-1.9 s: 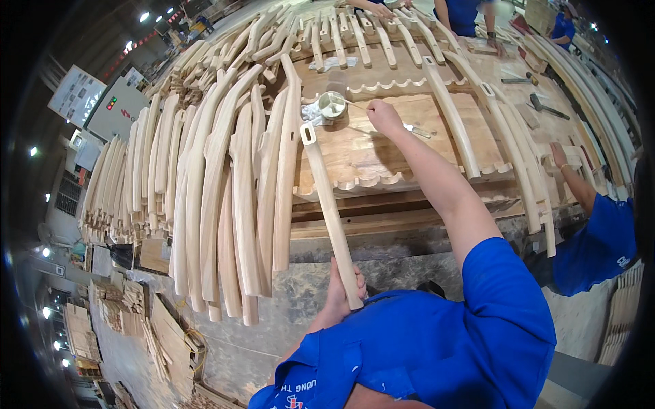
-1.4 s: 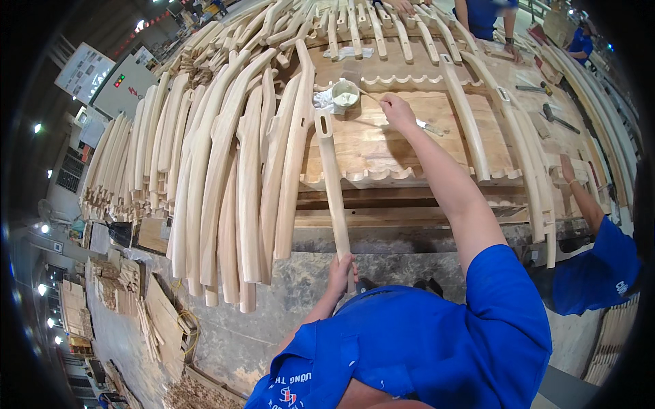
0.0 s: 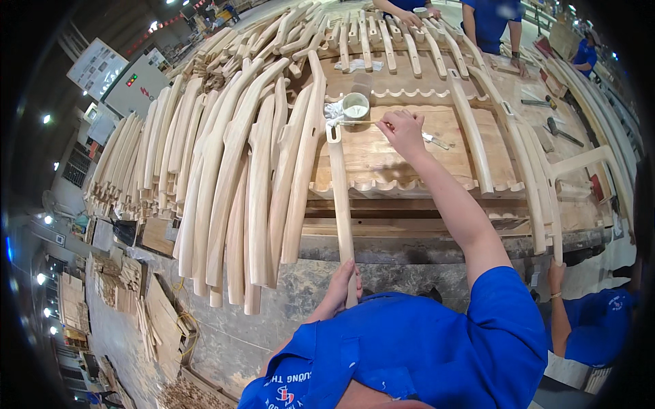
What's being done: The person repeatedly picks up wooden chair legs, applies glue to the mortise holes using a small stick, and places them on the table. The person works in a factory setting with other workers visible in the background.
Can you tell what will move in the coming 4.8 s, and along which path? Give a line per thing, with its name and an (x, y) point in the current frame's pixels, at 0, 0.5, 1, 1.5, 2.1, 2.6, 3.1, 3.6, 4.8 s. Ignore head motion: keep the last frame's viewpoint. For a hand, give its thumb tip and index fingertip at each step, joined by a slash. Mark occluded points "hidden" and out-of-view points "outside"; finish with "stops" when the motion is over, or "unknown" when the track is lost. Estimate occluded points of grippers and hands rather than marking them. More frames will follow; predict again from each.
thin wooden glue stick: (363, 123) (365, 135) (365, 137) (367, 135) (365, 122) (362, 116) (331, 119) (332, 112) (361, 124)
left hand: (349, 260)/(357, 272) (349, 260)/(356, 272) (349, 260)/(357, 272) (350, 259)/(357, 272) (354, 257)/(361, 271) (356, 259)/(360, 267) (362, 263)/(363, 264) (358, 262)/(360, 267) (350, 263)/(357, 268)
right hand: (380, 123)/(387, 125) (380, 134)/(387, 136) (380, 134)/(387, 135) (383, 133)/(390, 135) (380, 127)/(388, 129) (377, 109)/(382, 107) (333, 103)/(339, 103) (338, 96)/(342, 96) (376, 126)/(384, 125)

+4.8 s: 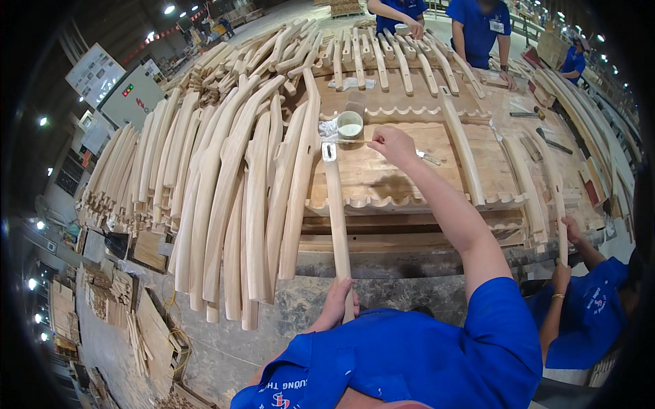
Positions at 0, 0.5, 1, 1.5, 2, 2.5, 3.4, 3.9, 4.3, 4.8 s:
short wooden chair leg with end mortise: (339, 229) (339, 228) (339, 230) (339, 229) (337, 228) (348, 222) (498, 139) (503, 143) stops
thin wooden glue stick: (356, 141) (355, 141) (355, 145) (359, 152) (361, 145) (396, 153) (566, 250) (545, 249) (503, 220) (413, 218)
long curved wooden chair leg with middle mortise: (191, 172) (191, 172) (191, 172) (191, 172) (191, 172) (191, 172) (191, 172) (191, 172) (191, 172) (190, 189)
left hand: (347, 278)/(354, 282) (347, 278)/(353, 282) (347, 278)/(353, 282) (346, 276)/(352, 281) (350, 279)/(352, 279) (364, 291)/(359, 276) (503, 165)/(485, 157) (489, 193)/(486, 163) (254, 168)/(243, 152) (210, 213)/(187, 200)
right hand: (370, 143)/(378, 142) (370, 143)/(378, 141) (369, 146)/(378, 144) (371, 151)/(381, 149) (375, 150)/(383, 154) (416, 171)/(415, 171) (563, 266)/(560, 264) (546, 249)/(542, 248) (507, 240)/(502, 242) (426, 239)/(422, 240)

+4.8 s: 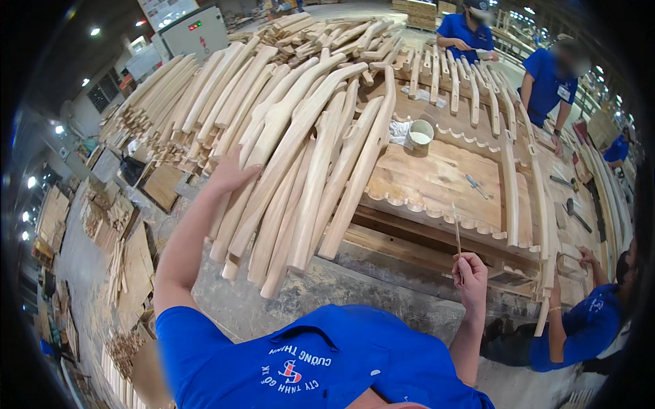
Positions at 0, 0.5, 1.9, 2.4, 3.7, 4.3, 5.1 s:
thin wooden glue stick: (457, 237) (462, 239) hidden hidden (437, 142) (427, 163) (424, 170)
long curved wooden chair leg with middle mortise: (249, 135) (249, 123) (387, 189) stops
left hand: (260, 167)/(238, 146) (242, 161)/(236, 153) (377, 293)/(371, 286) (391, 278)/(380, 271) (390, 277)/(384, 278) stops
right hand: (464, 260)/(458, 260) (464, 259)/(461, 258) (484, 157)/(482, 158) (441, 133)/(441, 134) (444, 149)/(445, 148) (444, 166)/(443, 172) (439, 172)/(445, 174)

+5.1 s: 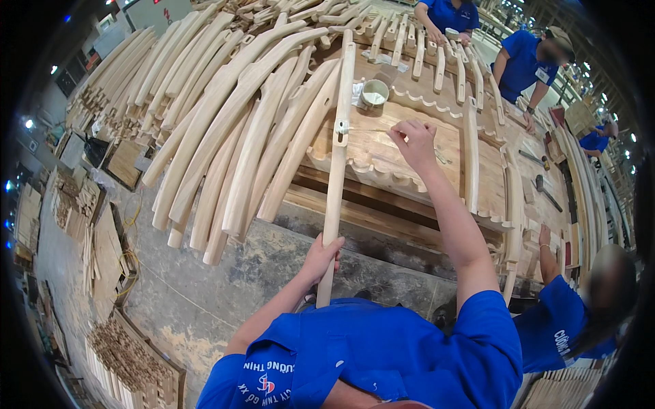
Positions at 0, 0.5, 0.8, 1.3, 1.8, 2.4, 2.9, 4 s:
thin wooden glue stick: (372, 130) (372, 124) (372, 144) (369, 143) (376, 142) (346, 131) (343, 125) (368, 128)
right hand: (389, 132)/(396, 134) (388, 130)/(395, 132) (389, 145)/(396, 147) (385, 146)/(393, 149) (393, 142)/(400, 143) (359, 114)/(362, 116) (355, 107)/(359, 112) (382, 134)/(389, 137)

